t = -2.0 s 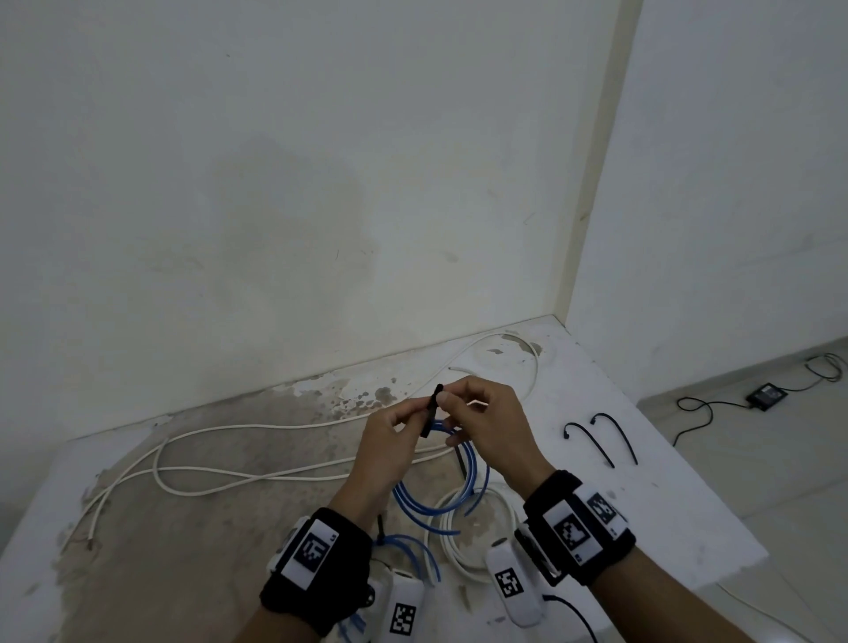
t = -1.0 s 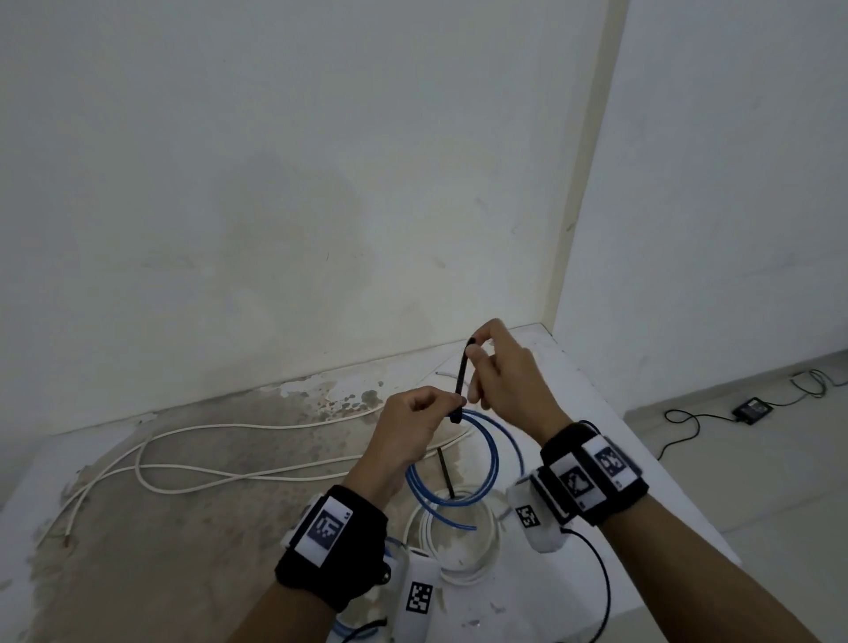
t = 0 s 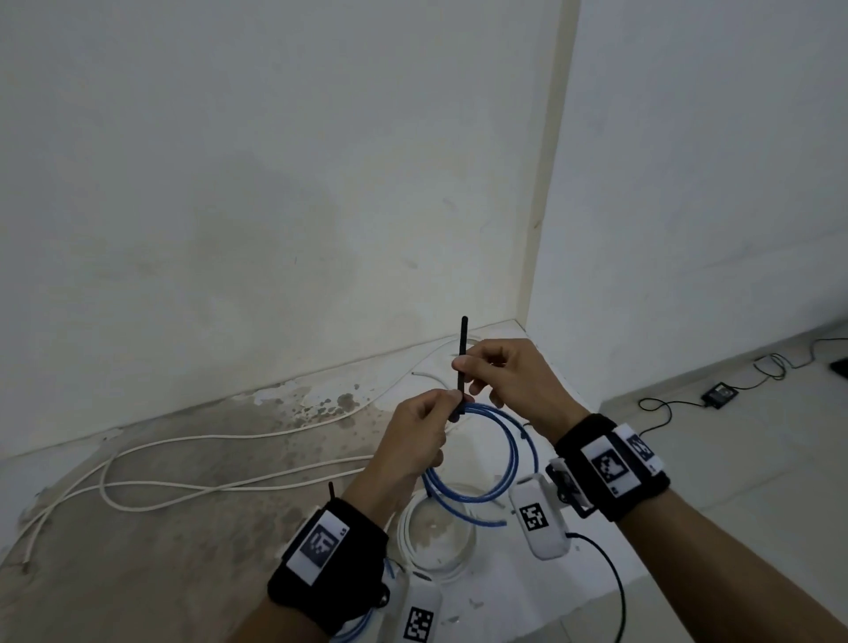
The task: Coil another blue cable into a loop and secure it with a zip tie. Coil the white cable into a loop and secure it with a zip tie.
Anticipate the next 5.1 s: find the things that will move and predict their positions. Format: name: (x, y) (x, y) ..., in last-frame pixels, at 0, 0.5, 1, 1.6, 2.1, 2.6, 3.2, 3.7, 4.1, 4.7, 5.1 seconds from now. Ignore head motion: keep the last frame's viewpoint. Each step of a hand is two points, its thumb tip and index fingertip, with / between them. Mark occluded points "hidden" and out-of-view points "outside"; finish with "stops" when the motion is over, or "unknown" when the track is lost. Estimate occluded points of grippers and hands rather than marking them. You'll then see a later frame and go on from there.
blue cable: (473, 456) (463, 400) (375, 465) (243, 625) (257, 602) stops
black zip tie: (462, 363) (435, 325) (375, 394) (267, 547) (279, 544) stops
shorter white cable: (272, 483) (272, 483) (272, 483) (272, 483) (272, 483) (272, 483) (284, 475) (387, 366) (362, 318) (322, 337) (213, 359)
left hand: (453, 391)/(471, 407) (427, 384)/(448, 386) (342, 457)/(363, 450) (210, 613)/(216, 618) (250, 565)/(243, 550) (408, 436)/(407, 430) (405, 396)/(403, 405) (338, 325)/(350, 341) (297, 321)/(314, 330) (250, 289)/(270, 296) (116, 296)/(132, 308)
right hand: (457, 360)/(459, 376) (495, 386)/(475, 390) (400, 462)/(391, 476) (383, 542)/(378, 555) (400, 544)/(397, 536) (449, 509)/(453, 484) (450, 497)/(450, 474) (405, 339)/(402, 346) (388, 323)/(380, 328) (285, 375)/(266, 375) (308, 382)/(327, 404)

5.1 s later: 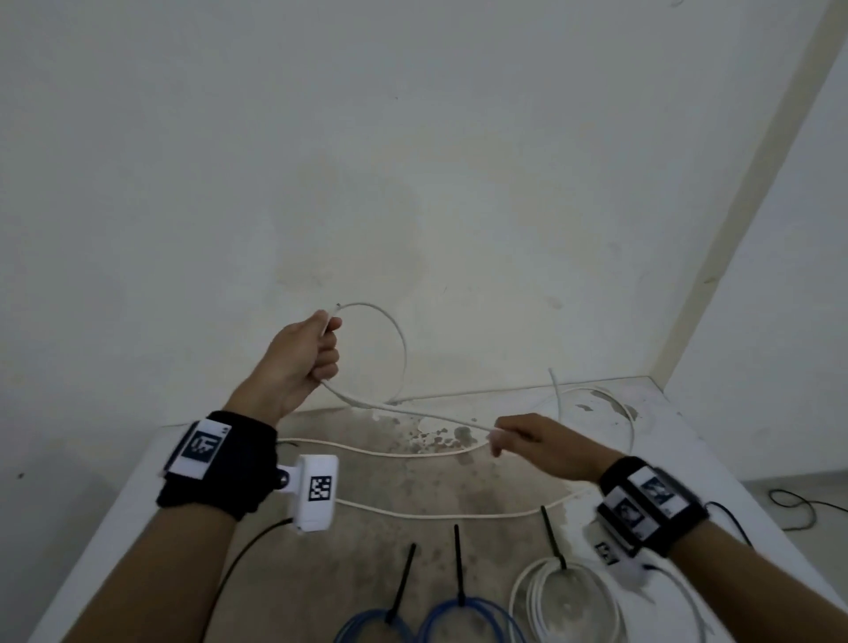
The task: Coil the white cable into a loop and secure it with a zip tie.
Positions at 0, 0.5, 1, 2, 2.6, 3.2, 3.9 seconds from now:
shorter white cable: (368, 378) (378, 372) (490, 468) (505, 434) (523, 458) (551, 480) (561, 460)
left hand: (322, 313)/(337, 327) (328, 316)/(340, 326) (467, 390)/(471, 408) (484, 393)/(513, 402) (517, 398)/(513, 425) (544, 427)/(559, 424) (538, 433)/(549, 427)
right hand: (488, 430)/(496, 455) (574, 503)/(577, 505) (617, 379)/(622, 349) (516, 500)/(510, 486) (602, 479)/(594, 473) (614, 455)/(596, 430) (641, 419)/(628, 453)

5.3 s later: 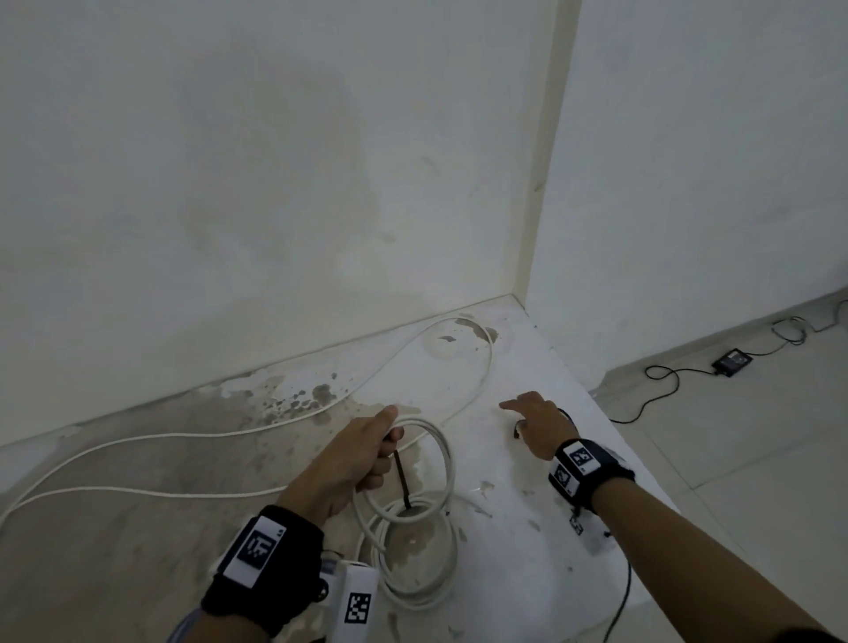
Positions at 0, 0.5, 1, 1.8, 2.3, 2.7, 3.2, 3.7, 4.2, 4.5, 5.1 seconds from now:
shorter white cable: (407, 469) (391, 459) (386, 430) (365, 447) (355, 477) (342, 484) (342, 488) (347, 490) stops
black zip tie: hidden (525, 455) (436, 403) (357, 405) (356, 421) (361, 403) (368, 408) (372, 410) (372, 409) (375, 413) (374, 426)
left hand: (394, 404)/(392, 438) (371, 401)/(373, 435) (350, 381)/(359, 415) (336, 390)/(360, 378) (342, 406)/(356, 384) (348, 411)/(367, 393) (351, 414)/(373, 400) (349, 414)/(370, 401) (352, 416)/(373, 413) (353, 422)/(373, 406) (359, 420)/(381, 415)
right hand: (526, 423)/(506, 410) (522, 438)/(520, 439) (464, 377)/(445, 375) (384, 409)/(371, 407) (376, 402)/(370, 388) (373, 396)/(370, 377) (378, 401)/(375, 381) (385, 408)/(377, 388) (382, 408)/(378, 388) (380, 413)/(375, 396) (385, 403)/(379, 400)

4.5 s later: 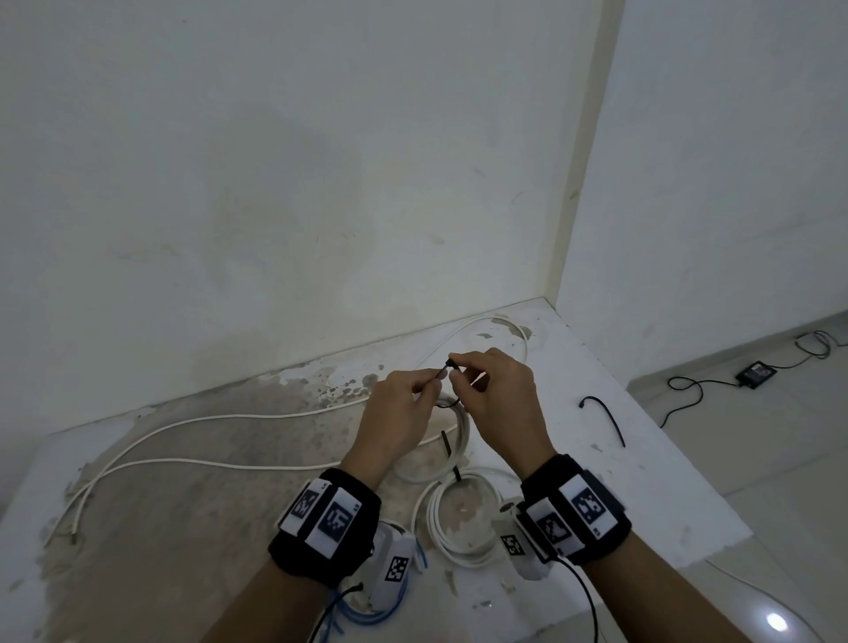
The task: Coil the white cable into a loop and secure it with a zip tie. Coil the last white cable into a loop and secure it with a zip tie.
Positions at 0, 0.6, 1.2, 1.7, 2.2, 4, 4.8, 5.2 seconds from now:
shorter white cable: (432, 439) (429, 438) (432, 425) (427, 408) (433, 422) (175, 638) stops
black zip tie: (449, 374) (447, 385) (438, 379) (428, 353) (437, 333) (154, 559) stops
longer white cable: (525, 343) (525, 343) (525, 343) (525, 343) (525, 343) (525, 343) (406, 367) (302, 387)
left hand: (435, 377)/(449, 367) (438, 377)/(454, 375) (430, 359)/(451, 361) (425, 350)/(429, 355) (435, 356)/(433, 367) unknown
right hand: (456, 371)/(451, 358) (461, 362)/(456, 360) (440, 357)/(440, 361) (433, 324)/(435, 329) (442, 289)/(443, 294) unknown

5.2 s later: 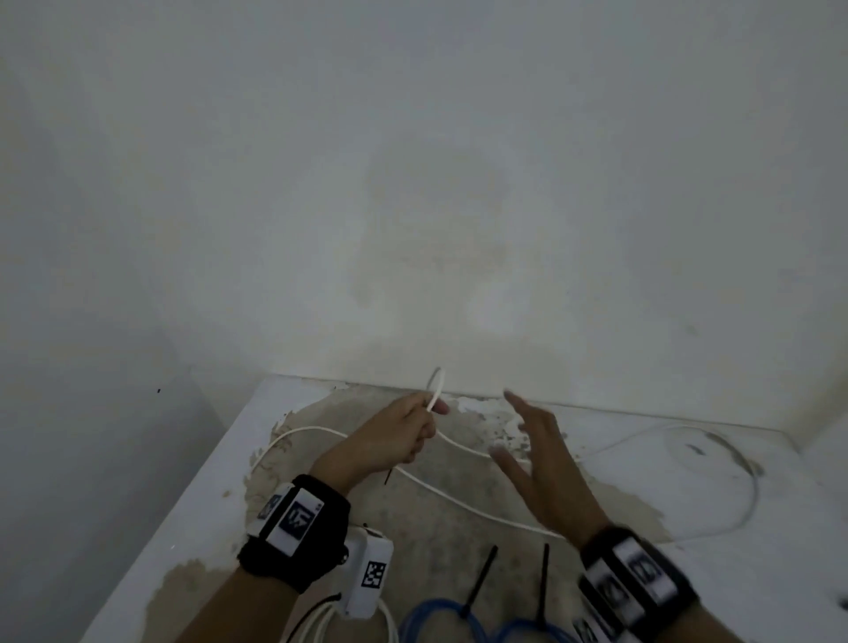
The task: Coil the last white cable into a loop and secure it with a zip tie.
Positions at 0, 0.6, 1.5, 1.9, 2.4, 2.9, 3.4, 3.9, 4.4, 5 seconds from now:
longer white cable: (583, 457) (571, 373) (738, 388) (692, 427) (566, 319) (644, 416) (719, 450) (613, 366) (588, 346) (672, 413)
left hand: (423, 409)/(443, 414) (450, 225)/(480, 222) (708, 338)/(760, 358) (645, 362)/(688, 378) (503, 269)/(531, 281) (609, 349)/(640, 382) (684, 382)/(711, 417) (571, 320)/(597, 339) (529, 306)/(555, 322) (658, 349)/(685, 385)
right hand: (494, 451)/(503, 396) (588, 437)/(574, 454) (771, 314)/(742, 318) (736, 368)/(688, 380) (700, 450)/(662, 448) (707, 459)/(672, 455) (763, 378)/(724, 413) (762, 438)/(732, 439) (839, 410)/(838, 378) (721, 466)/(703, 498)

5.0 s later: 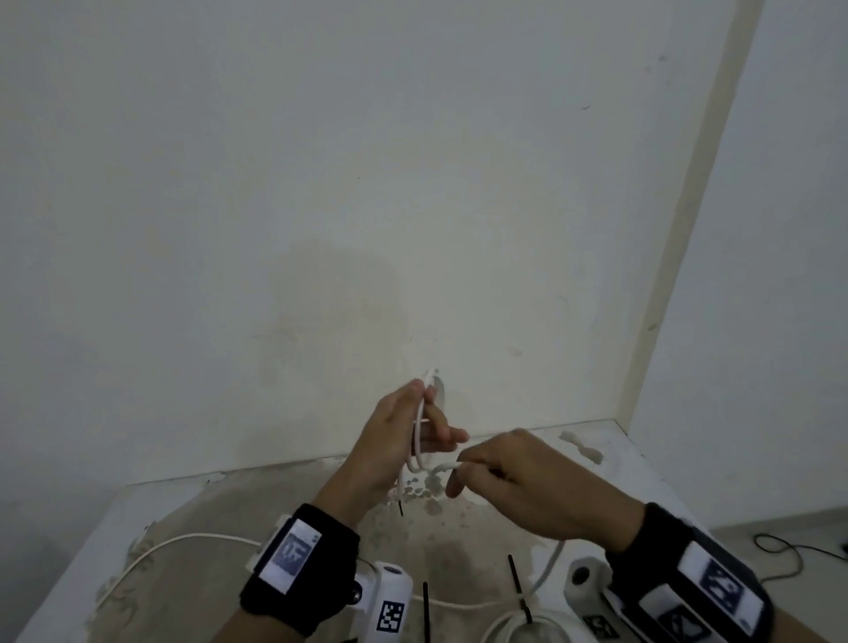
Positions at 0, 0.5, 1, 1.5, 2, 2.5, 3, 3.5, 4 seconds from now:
longer white cable: (429, 431) (471, 452) (362, 384) (436, 441) (433, 420) (463, 444) (340, 378) (441, 456) (490, 510)
left hand: (418, 381)/(442, 405) (457, 395)/(469, 421) (325, 348)/(342, 360) (428, 389)/(452, 426) (396, 367)/(404, 391) (414, 399)/(445, 401) (286, 354)/(295, 357) (420, 411)/(439, 437) (478, 449)/(496, 490)
right hand: (457, 465)/(455, 496) (517, 383)/(512, 388) (498, 423)/(491, 439) (436, 417)/(435, 423) (526, 413)/(494, 418) (499, 397)/(479, 424) (504, 468)/(485, 465) (464, 477)/(455, 484) (502, 445)/(500, 457)

